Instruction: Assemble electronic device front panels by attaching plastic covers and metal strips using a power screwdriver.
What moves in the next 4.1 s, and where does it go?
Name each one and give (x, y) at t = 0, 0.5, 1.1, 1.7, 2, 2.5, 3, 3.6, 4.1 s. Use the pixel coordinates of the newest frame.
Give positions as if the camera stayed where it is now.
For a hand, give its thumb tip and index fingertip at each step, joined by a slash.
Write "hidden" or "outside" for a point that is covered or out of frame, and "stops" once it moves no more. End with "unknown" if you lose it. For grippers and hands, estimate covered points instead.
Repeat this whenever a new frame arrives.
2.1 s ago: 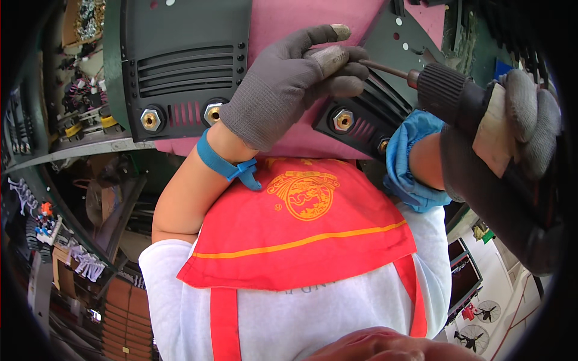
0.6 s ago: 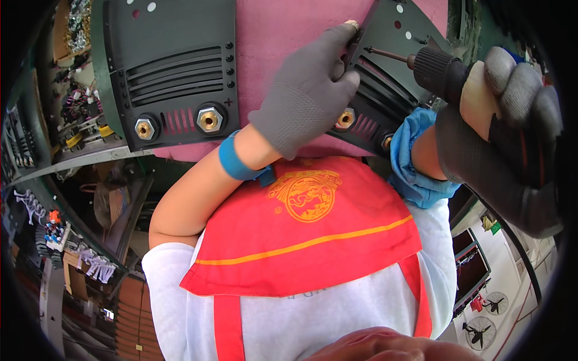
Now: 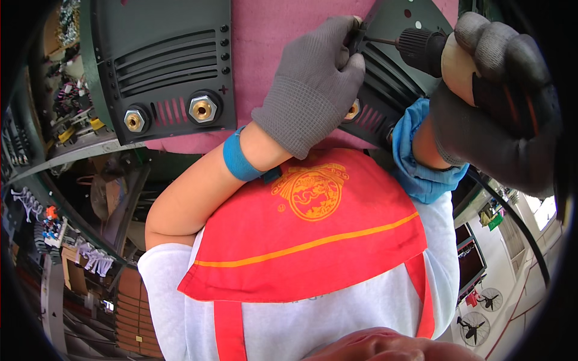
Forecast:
orange and black power screwdriver: (474, 70) (497, 74) (544, 150) hidden hidden hidden hidden hidden hidden
black louvered front panel: (164, 52) (164, 52) (164, 52) (164, 52) (164, 52) (160, 39) hidden hidden hidden
black louvered front panel: (393, 70) (395, 62) (398, 66) (385, 59) (318, 24) (162, 32) hidden hidden hidden
right hand: (531, 117)/(486, 42) (549, 126)/(494, 39) (556, 156)/(550, 142) (413, 95)/(430, 75) (380, 66)/(399, 25) (222, 44)/outside unknown

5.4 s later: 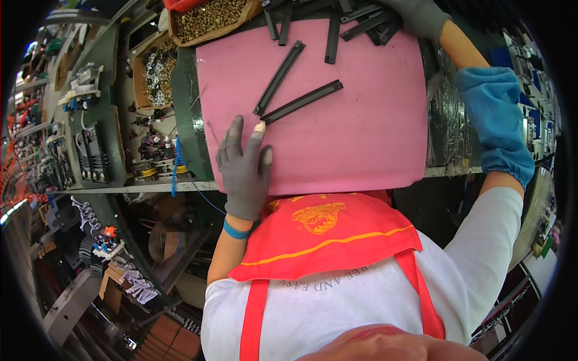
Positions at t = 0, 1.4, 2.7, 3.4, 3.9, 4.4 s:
curved black strip: (303, 102) (316, 138) (307, 160) stops
curved black strip: hidden hidden (289, 135) (276, 140) (280, 125) (285, 131)
curved black strip: hidden (327, 116) (312, 140) (298, 148) (317, 141) (345, 138)
curved black strip: hidden hidden hidden (319, 138) (319, 138) (335, 134)
left hand: (267, 148)/(261, 123) (282, 156)/(285, 138) (283, 150)/(283, 134) (237, 140)/(237, 128) (246, 133)/(244, 122) (276, 159)/(270, 141)
right hand: (397, 19)/outside (378, 128)/(374, 111) (351, 144)/(345, 129) (343, 147)/(330, 127) (360, 145)/(348, 134) (369, 148)/(355, 137)

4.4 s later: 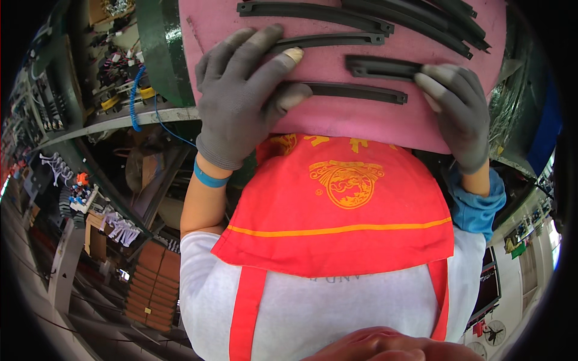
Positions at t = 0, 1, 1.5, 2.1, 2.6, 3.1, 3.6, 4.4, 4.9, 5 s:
curved black strip: (321, 40) (305, 58) (293, 66) stops
curved black strip: (316, 12) (318, 42) (301, 55) stops
curved black strip: hidden hidden hidden (383, 30) (390, 22) (280, 23) (293, 17) (303, 48) stops
curved black strip: (397, 72) (440, 114) stops
curved black strip: (390, 63) (435, 100) stops
curved black strip: hidden (434, 48) (444, 56) (442, 64) (435, 73) (438, 76) (432, 83) (438, 88) (440, 77) (440, 77)
curved black strip: hidden hidden hidden (457, 57) (457, 57) (451, 51) (443, 52) (443, 68) (457, 69) (457, 69)
left hand: (296, 79)/(292, 51) (285, 43)/(298, 28) (390, 48)/(411, 37) (396, 90)/(421, 82) (339, 26)/(351, 5) (391, 69)/(417, 47) (295, 13)/outside (386, 70)/(405, 57) (291, 15)/outside (318, 2)/outside
right hand: (428, 97)/(420, 79) (476, 91)/(474, 75) (480, 88)/(482, 66) (488, 102)/(490, 88) (470, 91)/(475, 74) (470, 102)/(473, 83) (483, 111)/(484, 98) (472, 107)/(474, 92) (478, 62)/(473, 44) (459, 36)/(457, 23)

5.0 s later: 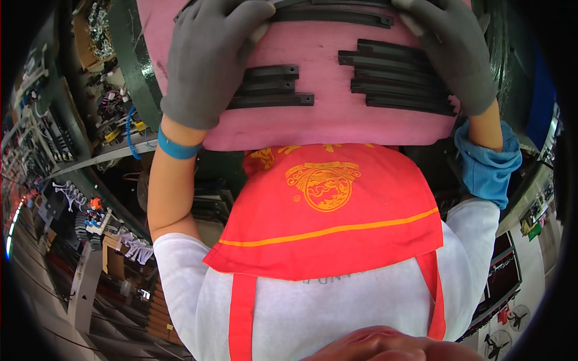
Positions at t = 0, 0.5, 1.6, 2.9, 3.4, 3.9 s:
curved black strip: (257, 69) (257, 69) (257, 69) (257, 69) (257, 69) (239, 60)
curved black strip: (410, 103) (410, 103) (414, 84) (375, 69) stops
curved black strip: (401, 88) (401, 88) (411, 74) (381, 59) (385, 65) (385, 65)
curved black strip: (392, 64) (392, 64) (412, 66) (386, 51) stops
curved black strip: (401, 50) (401, 50) (422, 65) (388, 46) stops
left hand: (262, 22)/outside outside (403, 84)/(421, 72) (345, 68)/(368, 39) (328, 69)/(332, 26) (261, 118)/(237, 73)
right hand: (416, 17)/(410, 2) outside (435, 110)/(435, 93) (443, 68)/(437, 45) (439, 35)/(442, 22) (429, 10)/outside

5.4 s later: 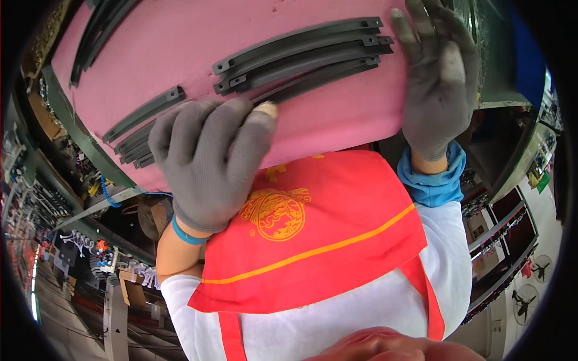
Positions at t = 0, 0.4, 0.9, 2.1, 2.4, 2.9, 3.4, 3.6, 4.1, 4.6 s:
black front panel with open window: hidden hidden hidden hidden hidden (64, 123) (136, 134) (138, 126) stops
black front panel with open window: hidden hidden hidden hidden hidden (342, 33) (318, 30) (311, 30) stops
curved black strip: (312, 84) (323, 90) (322, 93) (320, 76) (320, 76) hidden hidden hidden hidden hidden
curved black strip: (312, 69) (322, 71) (320, 75) (321, 60) (321, 60) hidden hidden hidden hidden hidden
curved black strip: (303, 59) (303, 59) (307, 65) (320, 44) (320, 44) hidden hidden hidden hidden hidden
left hand: (252, 129)/(263, 105) (285, 120)/(301, 91) (274, 106)/(290, 73) (307, 105)/(306, 33) (283, 112)/(254, 14) unknown
right hand: (465, 61)/(451, 15) (408, 61)/(420, 28) (389, 65)/(399, 21) unknown

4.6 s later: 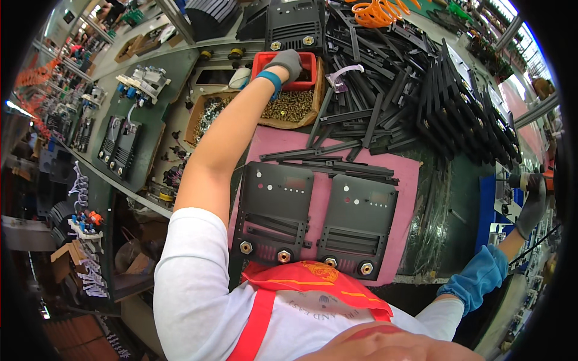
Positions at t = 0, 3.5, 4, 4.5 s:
black front panel with open window: (357, 226) (352, 242) (354, 231) (352, 231)
left hand: (298, 70)/(296, 68) (335, 295)/(341, 287) (342, 276)/(345, 270) (342, 274)/(343, 268)

